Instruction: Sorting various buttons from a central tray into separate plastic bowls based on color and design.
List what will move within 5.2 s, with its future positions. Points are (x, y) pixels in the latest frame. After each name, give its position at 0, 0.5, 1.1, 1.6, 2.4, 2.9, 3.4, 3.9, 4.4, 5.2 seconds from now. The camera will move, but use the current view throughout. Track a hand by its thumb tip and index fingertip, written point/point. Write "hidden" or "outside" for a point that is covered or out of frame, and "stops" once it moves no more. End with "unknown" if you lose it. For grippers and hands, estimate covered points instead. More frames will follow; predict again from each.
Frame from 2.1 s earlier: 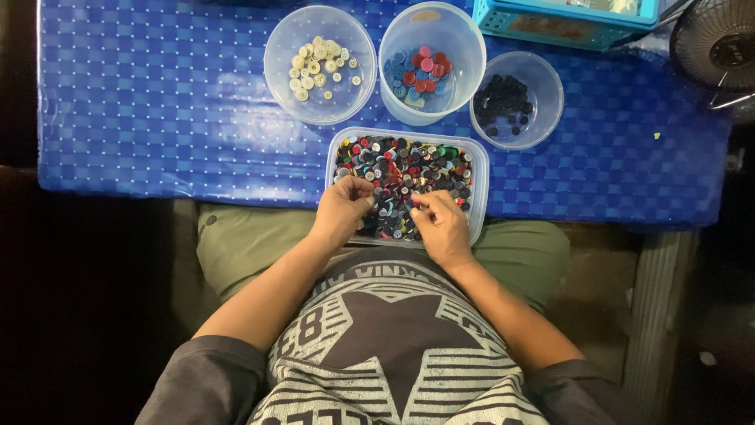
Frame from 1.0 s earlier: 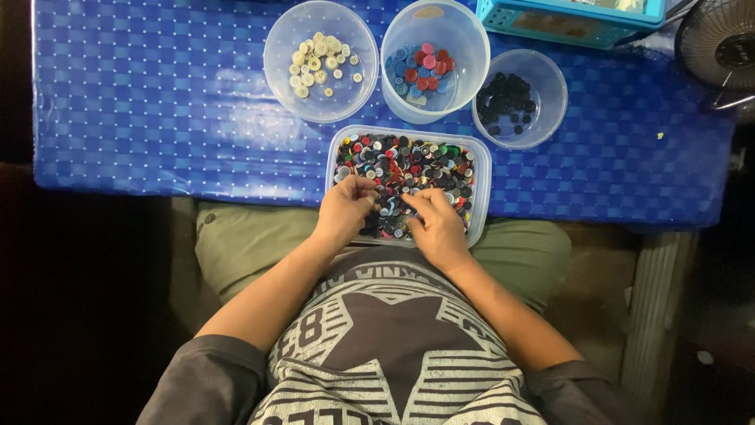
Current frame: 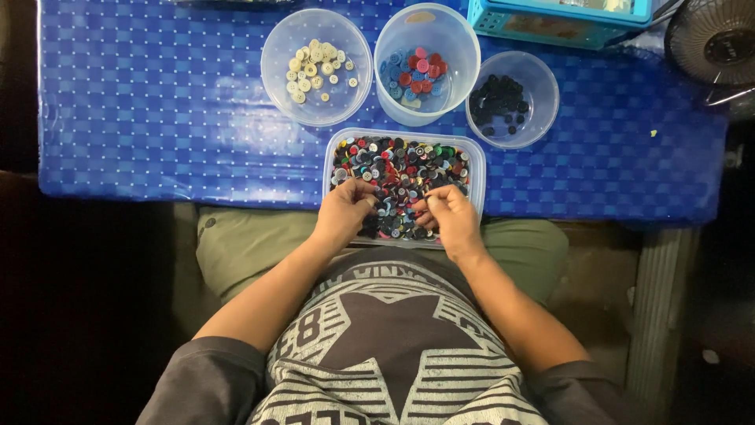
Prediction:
left hand: (370, 203)/(373, 193) (370, 202)/(374, 193) (370, 199)/(369, 182) (375, 206)/(369, 173) (364, 193)/(363, 190) (371, 191)/(361, 172) (370, 178)/(361, 167) (373, 186)/(365, 167) stops
right hand: (431, 199)/(427, 197) (429, 201)/(424, 201) (417, 208)/(416, 202) (418, 206)/(419, 200) (421, 205)/(422, 200) (433, 199)/(453, 173) (440, 191)/(457, 169) (436, 186)/(439, 176) (440, 164)/(438, 154) (440, 198)/(455, 177)

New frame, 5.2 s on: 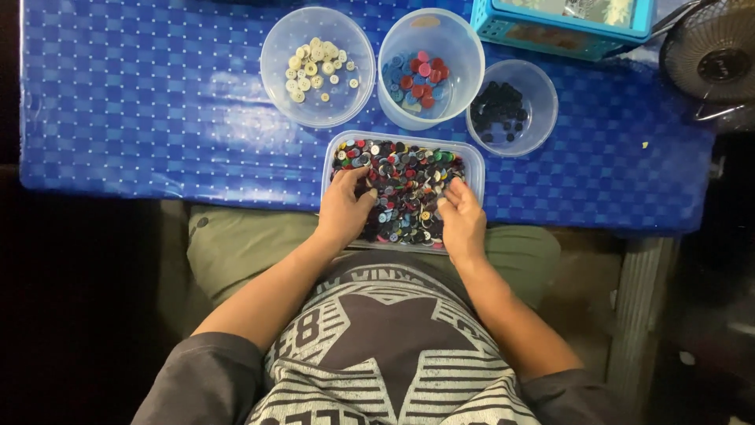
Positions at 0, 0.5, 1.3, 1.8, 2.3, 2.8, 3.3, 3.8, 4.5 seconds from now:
left hand: (373, 193)/(366, 172) (374, 194)/(369, 173) (358, 188)/(358, 178) (378, 236)/(378, 231) (358, 196)/(366, 188) (338, 233)/(341, 236) (368, 211)/(360, 212) (369, 189)/(376, 182) (389, 219)/(381, 205)
right hand: (440, 203)/(454, 182) (438, 202)/(444, 182) (417, 216)/(408, 207) (415, 213)/(407, 205) (413, 213)/(409, 202) (411, 214)/(405, 206) (402, 223)/(399, 216) (426, 209)/(421, 196) (425, 207)/(429, 189)

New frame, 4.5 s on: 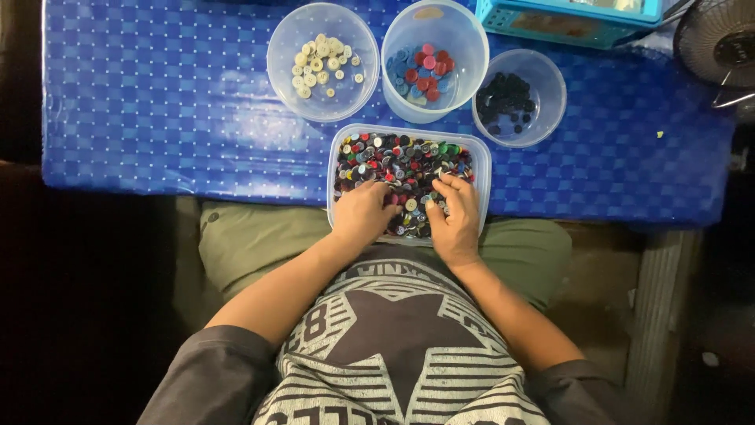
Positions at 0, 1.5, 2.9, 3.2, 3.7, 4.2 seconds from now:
pink button: (394, 199) (399, 64) stops
dark red button: hidden hidden (400, 208) (403, 214) (420, 204) (424, 205)
left hand: (395, 212)/(388, 198) (376, 204)/(374, 200) (397, 212)/(392, 216) (402, 218)/(398, 219) (377, 204)/(374, 187) (376, 203)/(377, 187)
right hand: (431, 199)/(435, 181) (425, 202)/(420, 194) (405, 219)/(403, 203) (401, 223)/(405, 215) (423, 205)/(424, 201) (427, 206)/(425, 202)

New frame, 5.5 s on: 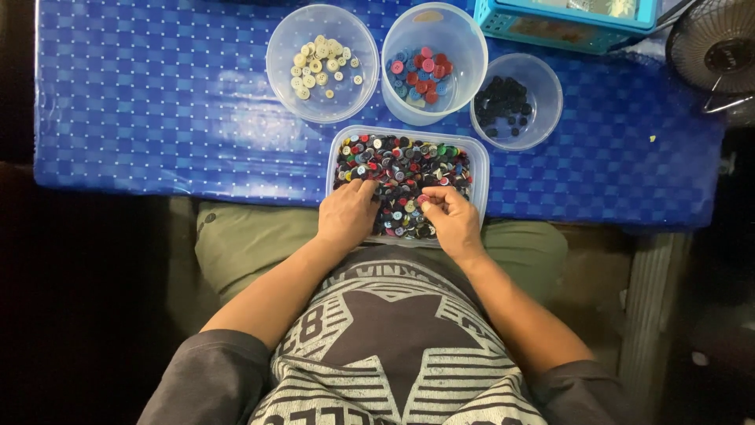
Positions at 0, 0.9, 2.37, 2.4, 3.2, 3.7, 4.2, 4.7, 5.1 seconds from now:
dark red button: (423, 199) (438, 110) (407, 60) stops
left hand: (373, 204)/(374, 187) (374, 204)/(374, 188) (375, 200)/(370, 199) stops
right hand: (427, 204)/(426, 192) (437, 118)/(446, 95) (397, 210)/(395, 195) (397, 208)/(396, 194) (397, 203)/(401, 202) (411, 198)/(410, 198) (417, 199)/(408, 193) (423, 194)/(418, 188) (422, 193)/(417, 187)

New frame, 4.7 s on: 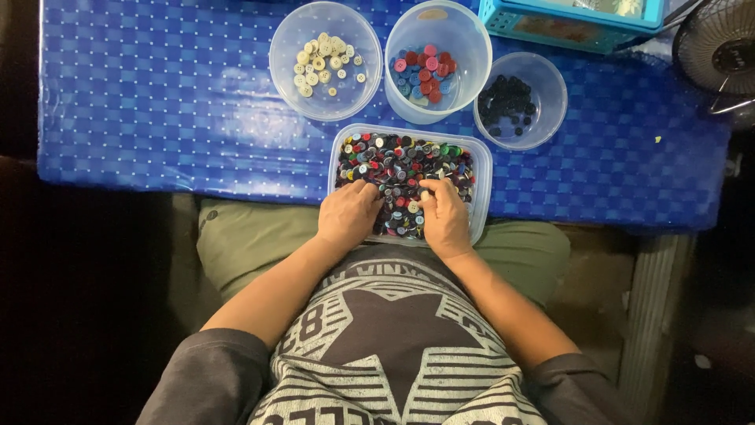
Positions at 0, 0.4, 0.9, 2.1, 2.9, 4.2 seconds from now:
bright red button: (401, 202) (401, 202) (401, 202) (401, 202) (401, 202) (425, 192)
left hand: (377, 202)/(373, 201) (377, 203)/(372, 201) (377, 202)/(372, 201) (400, 215)/(397, 208) (390, 203)/(387, 205) (388, 205)/(389, 201)
right hand: (426, 192)/(421, 186) (425, 192)/(420, 185) (427, 192)/(423, 186) (407, 212)/(404, 201) (412, 206)/(406, 191) (425, 191)/(419, 190)

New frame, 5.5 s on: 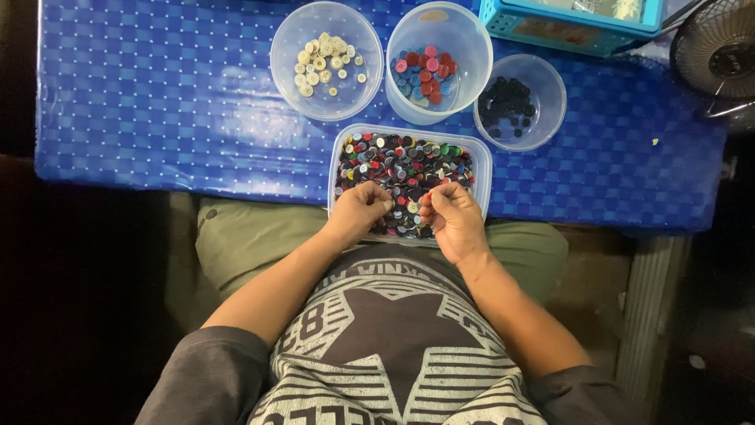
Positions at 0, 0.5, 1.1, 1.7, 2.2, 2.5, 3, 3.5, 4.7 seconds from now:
bright red button: (429, 195) (429, 195) (431, 194) (422, 202) (421, 205) (410, 205) (397, 213) (396, 216) (421, 214)
right hand: (434, 195)/(433, 194) (434, 194)/(435, 196) (437, 193)/(437, 195) (425, 202)/(427, 194) (421, 205)/(424, 196) (412, 209)/(413, 200) (400, 217)/(399, 211) (397, 222)/(399, 214) (426, 200)/(426, 201)

